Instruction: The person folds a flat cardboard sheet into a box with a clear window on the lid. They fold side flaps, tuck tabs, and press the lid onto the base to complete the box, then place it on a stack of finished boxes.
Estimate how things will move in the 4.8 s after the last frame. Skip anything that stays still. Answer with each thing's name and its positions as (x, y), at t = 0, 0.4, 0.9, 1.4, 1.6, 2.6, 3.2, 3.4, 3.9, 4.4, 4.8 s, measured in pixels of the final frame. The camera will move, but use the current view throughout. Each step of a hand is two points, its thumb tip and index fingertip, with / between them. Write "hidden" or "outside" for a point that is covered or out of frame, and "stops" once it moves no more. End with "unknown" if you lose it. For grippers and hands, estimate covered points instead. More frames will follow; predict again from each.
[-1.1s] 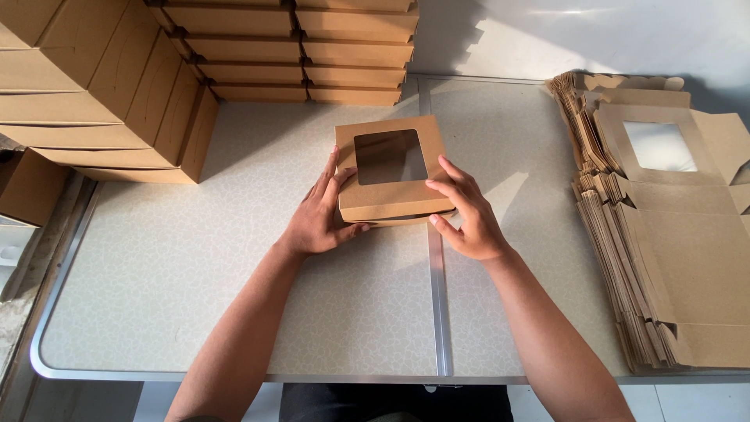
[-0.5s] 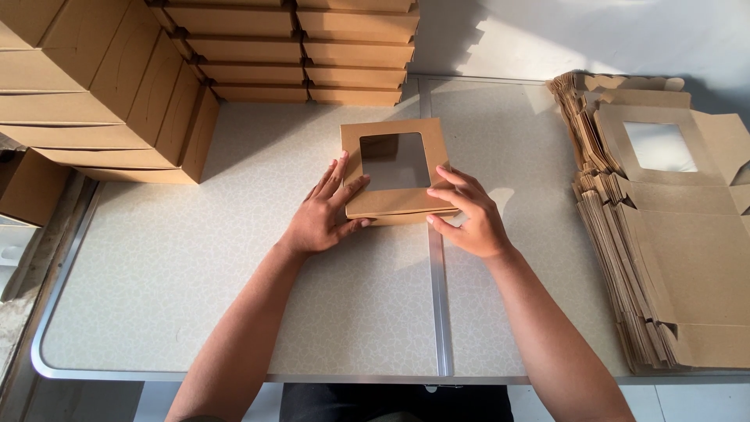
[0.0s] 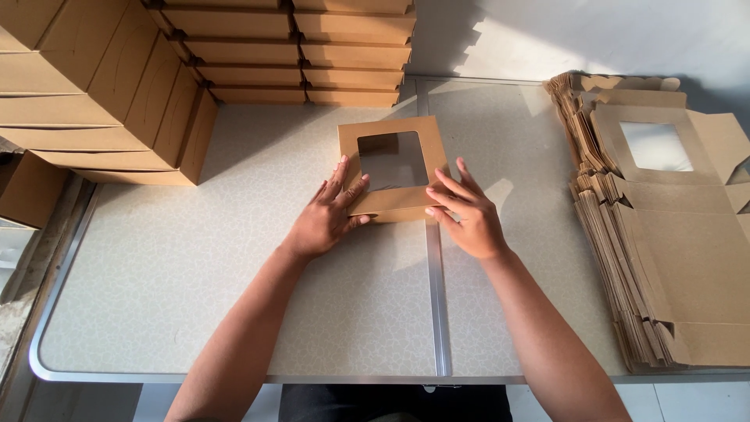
brown cardboard box with window lid: (395, 169) (398, 171) (404, 174) (385, 183) (387, 186) (400, 196) (414, 202) (407, 200) (375, 169) (384, 168) (184, 250)
left hand: (371, 220)/(371, 178) (381, 228)/(375, 185) (381, 226)/(382, 196) (349, 198)/(339, 168) (346, 202)/(344, 164) (346, 216)/(304, 150) (363, 231)/(336, 169) (355, 225)/(326, 166) (327, 198)/(293, 156) (328, 192)/(333, 175) (331, 265)/(320, 209)
right hand: (429, 207)/(428, 192) (414, 214)/(412, 211) (412, 218)/(411, 216) (427, 219)/(423, 205) (446, 191)/(458, 201) (461, 201)/(474, 196) (463, 217)/(479, 177) (452, 217)/(470, 172) (422, 217)/(455, 170) (444, 217)/(479, 180) (235, 222)/(246, 186)

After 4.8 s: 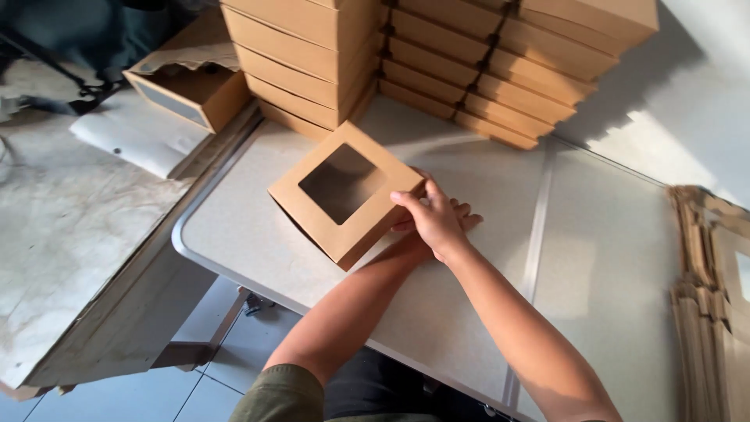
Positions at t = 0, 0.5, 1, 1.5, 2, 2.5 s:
brown cardboard box with window lid: (346, 193) (303, 176) (285, 158) (283, 156) (280, 163) (283, 155)
left hand: (434, 261)/(442, 211) (471, 231)/(479, 224) (470, 229)/(482, 220) stops
right hand: (401, 188)/(413, 165) (315, 247)/(322, 206) (302, 214)/(295, 202) (299, 214)/(297, 201) (288, 225)/(303, 185) (294, 211)/(303, 171)

